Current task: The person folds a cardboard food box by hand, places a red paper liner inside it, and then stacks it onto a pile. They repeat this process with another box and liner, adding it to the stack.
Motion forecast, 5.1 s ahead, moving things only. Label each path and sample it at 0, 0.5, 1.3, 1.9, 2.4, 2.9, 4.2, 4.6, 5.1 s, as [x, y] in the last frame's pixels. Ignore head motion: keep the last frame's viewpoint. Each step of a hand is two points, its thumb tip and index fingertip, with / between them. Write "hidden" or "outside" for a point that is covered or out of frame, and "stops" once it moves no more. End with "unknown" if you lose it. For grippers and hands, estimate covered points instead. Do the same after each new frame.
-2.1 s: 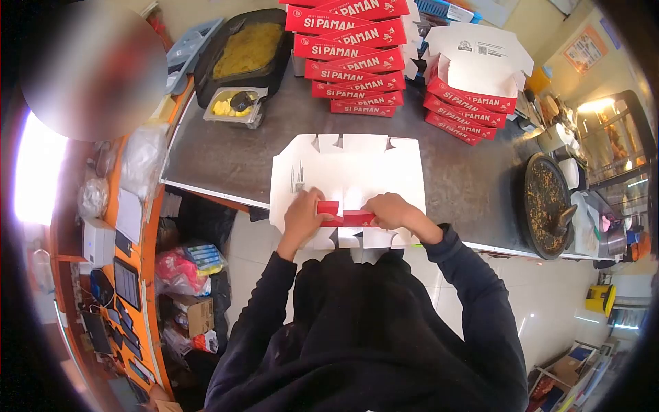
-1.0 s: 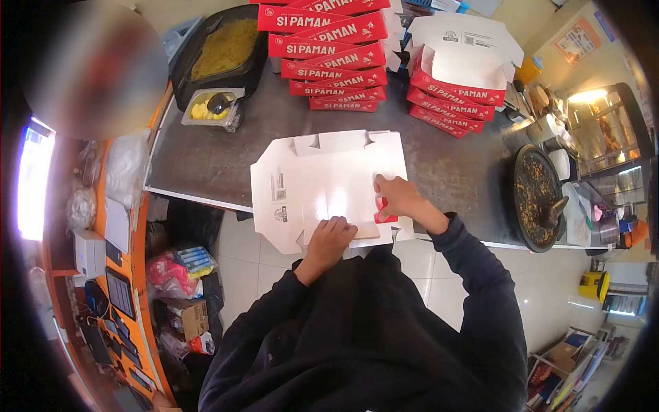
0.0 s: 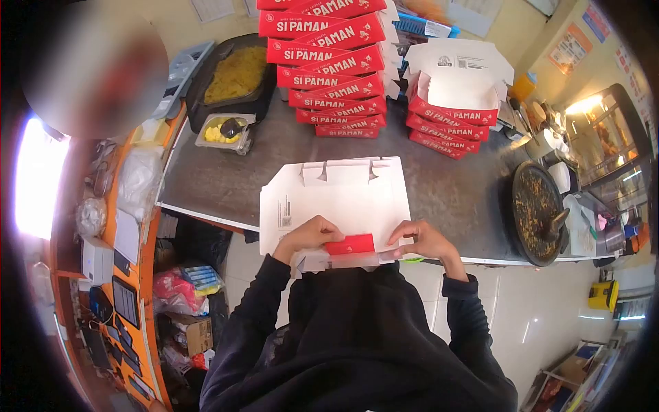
red and white cardboard food box: [336, 209] [325, 203] [324, 199] [320, 175] [334, 174] [372, 185] [432, 170] [461, 156] [491, 53]
left hand: [343, 238]/[342, 239] [341, 218]/[340, 218] [297, 230]/[292, 227] [330, 228]/[330, 193] [323, 225]/[332, 199] [364, 224]/[362, 223] [412, 195]/[411, 182] [457, 213]/[454, 184] [388, 264]/[377, 237]
right hand: [395, 254]/[392, 245] [371, 218]/[373, 211] [362, 206]/[359, 201] [347, 214]/[350, 191] [348, 227]/[373, 198] [404, 189]/[395, 179] [439, 185]/[440, 182] [461, 186]/[466, 186] [511, 74]/[510, 66]

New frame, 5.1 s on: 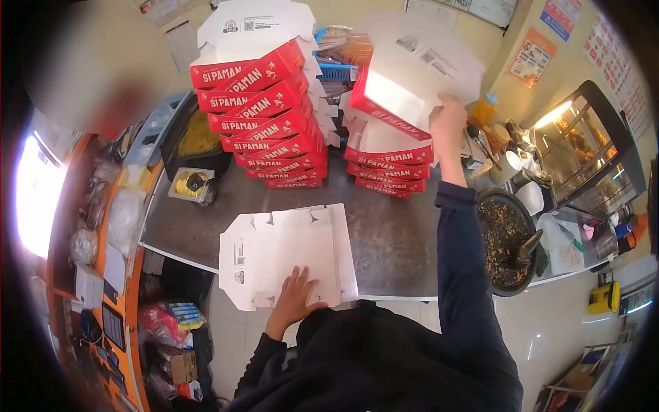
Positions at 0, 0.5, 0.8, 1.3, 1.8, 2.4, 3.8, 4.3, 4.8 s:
red and white cardboard food box: [414, 88] [388, 112] [374, 124] stops
red and white cardboard food box: [290, 257] [288, 257] [287, 254] [280, 251] [273, 251] [276, 252] [298, 249] [310, 247] [317, 237]
left hand: [327, 306]/[317, 281] [317, 295]/[313, 286] [312, 286]/[310, 279] [284, 273]/[287, 274] [291, 264]/[290, 263] [267, 284]/[261, 280] [304, 287]/[309, 277] [309, 270]/[312, 272] [319, 268]/[317, 266]
right hand: [440, 105]/[440, 96] [400, 132]/[405, 124] [342, 294]/[330, 274] [317, 267]/[318, 263] [310, 257]/[309, 254] [311, 257]/[308, 252] [320, 251]/[305, 239] [328, 262]/[319, 239] [338, 251]/[334, 235]

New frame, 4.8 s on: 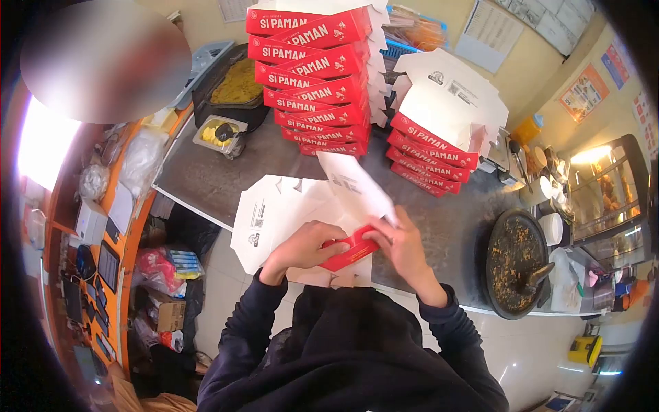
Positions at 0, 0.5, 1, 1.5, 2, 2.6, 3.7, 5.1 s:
red and white cardboard food box: [350, 216] [336, 210] [309, 219] [371, 170] [472, 89] [452, 113] stops
red and white cardboard food box: [290, 218] [290, 218] [290, 218] [290, 218] [290, 218] [306, 227] [301, 230] [322, 217]
left hand: [346, 249]/[343, 247] [319, 249]/[317, 241] [328, 237]/[326, 222] [365, 276]/[354, 243] [326, 284]/[323, 267] [304, 261]/[305, 256] [289, 264]/[286, 254] [318, 259]/[322, 247]
right hand: [369, 236]/[370, 218] [378, 219]/[389, 218] [354, 226]/[365, 227] [418, 202]/[422, 189] [499, 118]/[500, 106] [367, 253]/[363, 240] [342, 241]/[343, 236] [358, 244]/[354, 216]

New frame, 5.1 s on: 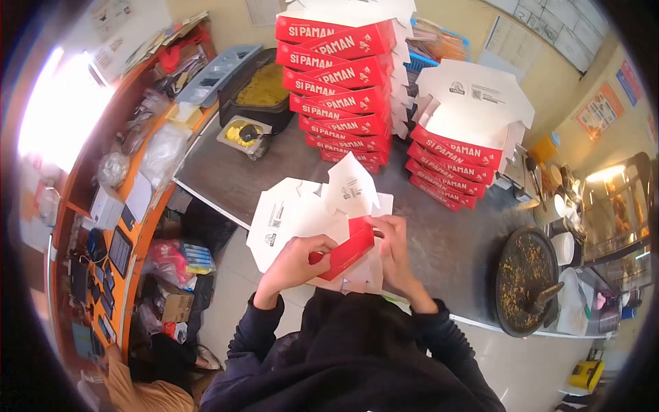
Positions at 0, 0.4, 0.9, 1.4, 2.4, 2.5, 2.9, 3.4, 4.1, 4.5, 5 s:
red and white cardboard food box: [340, 221] [354, 218] [351, 226] [353, 227] [376, 213] [379, 192] [498, 78] [472, 99] [465, 106] stops
red and white cardboard food box: [299, 221] [299, 221] [299, 221] [299, 221] [299, 221] [299, 221] [299, 221] [299, 221] [314, 223] [292, 221] [288, 223]
left hand: [333, 260]/[338, 250] [336, 257]/[335, 259] [347, 258]/[344, 258] [350, 258]/[344, 256] [355, 255]/[369, 230] [385, 263]/[388, 225] [352, 289]/[354, 257] [322, 292]/[326, 272] [312, 247]/[314, 252] [319, 251]/[320, 248] [270, 256]/[268, 250]
right hand: [373, 248]/[371, 222] [388, 239]/[387, 222] [371, 253]/[372, 231] [368, 251]/[373, 240] [383, 242]/[392, 239] [393, 234]/[405, 229] [528, 112]/[529, 102] [485, 120]/[488, 121] [350, 252]/[349, 243] [339, 251]/[341, 247] [328, 246]/[329, 240]

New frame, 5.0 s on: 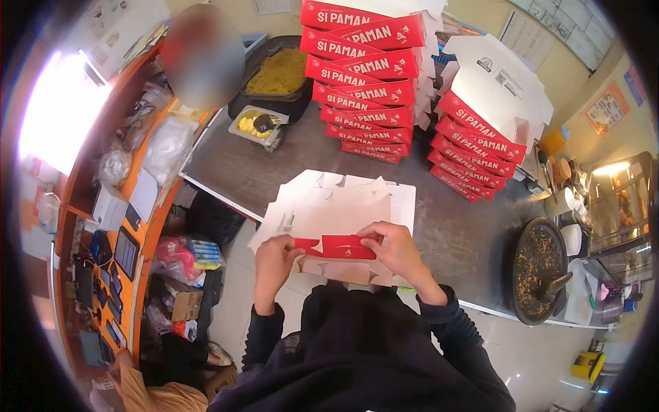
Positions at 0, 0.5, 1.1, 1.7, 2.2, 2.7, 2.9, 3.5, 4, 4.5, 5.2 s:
red and white cardboard food box: [327, 221] [319, 214] [315, 235] [309, 234] [322, 223] [332, 210] [332, 214] [418, 168] [504, 83] [495, 91] [495, 91]
red and white cardboard food box: hidden [264, 213] [264, 213] [264, 213] [264, 213] [264, 213] [264, 213] [264, 213] [264, 213] [354, 225] [316, 215]
left hand: [298, 254]/[296, 247] [311, 249]/[311, 249] [319, 247]/[332, 237] [329, 265]/[332, 251] [325, 254]/[325, 254] [305, 248]/[304, 241] [309, 244]/[306, 232] [405, 290]/[409, 231] [361, 283]/[361, 264] [336, 256]/[334, 255] [346, 247]/[349, 243]
right hand: [364, 243]/[364, 236] [369, 214]/[378, 201] [331, 264]/[349, 239] [353, 230]/[339, 215] [343, 243]/[344, 221] [355, 232]/[366, 227] [347, 229]/[356, 225] [432, 212]/[447, 214] [542, 93]/[536, 88] [430, 256]/[426, 218] [364, 246]/[367, 240]

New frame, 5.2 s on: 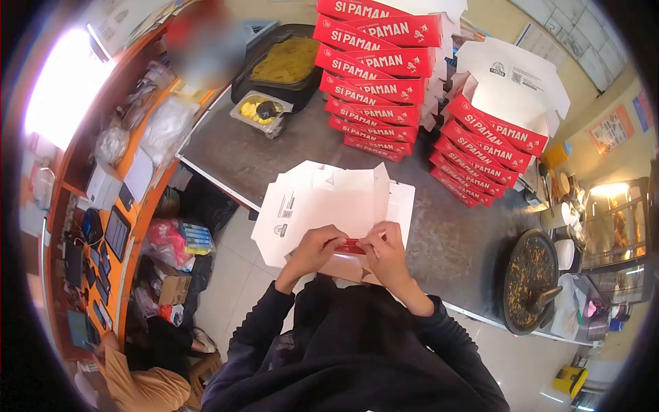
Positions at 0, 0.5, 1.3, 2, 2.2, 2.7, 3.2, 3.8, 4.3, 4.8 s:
red and white cardboard food box: [327, 211] [302, 214] [291, 208] [290, 239] [298, 228] [298, 218] [283, 227] [322, 203] [399, 195] [551, 105]
left hand: [342, 242]/[345, 239] [309, 237]/[301, 237] [318, 238]/[316, 230] [345, 254]/[355, 249] [346, 249]/[359, 248] [350, 254]/[353, 251] [354, 251]/[351, 249] [329, 241]/[332, 232] [366, 240]/[375, 213] [397, 271]/[404, 237]
right hand: [361, 244]/[364, 237] [346, 237]/[347, 234] [335, 249]/[362, 232] [366, 257]/[350, 232] [372, 253]/[356, 232] [371, 243]/[373, 223] [371, 246]/[373, 235] [373, 218]/[386, 223] [386, 230]/[394, 230] [576, 154]/[582, 135]

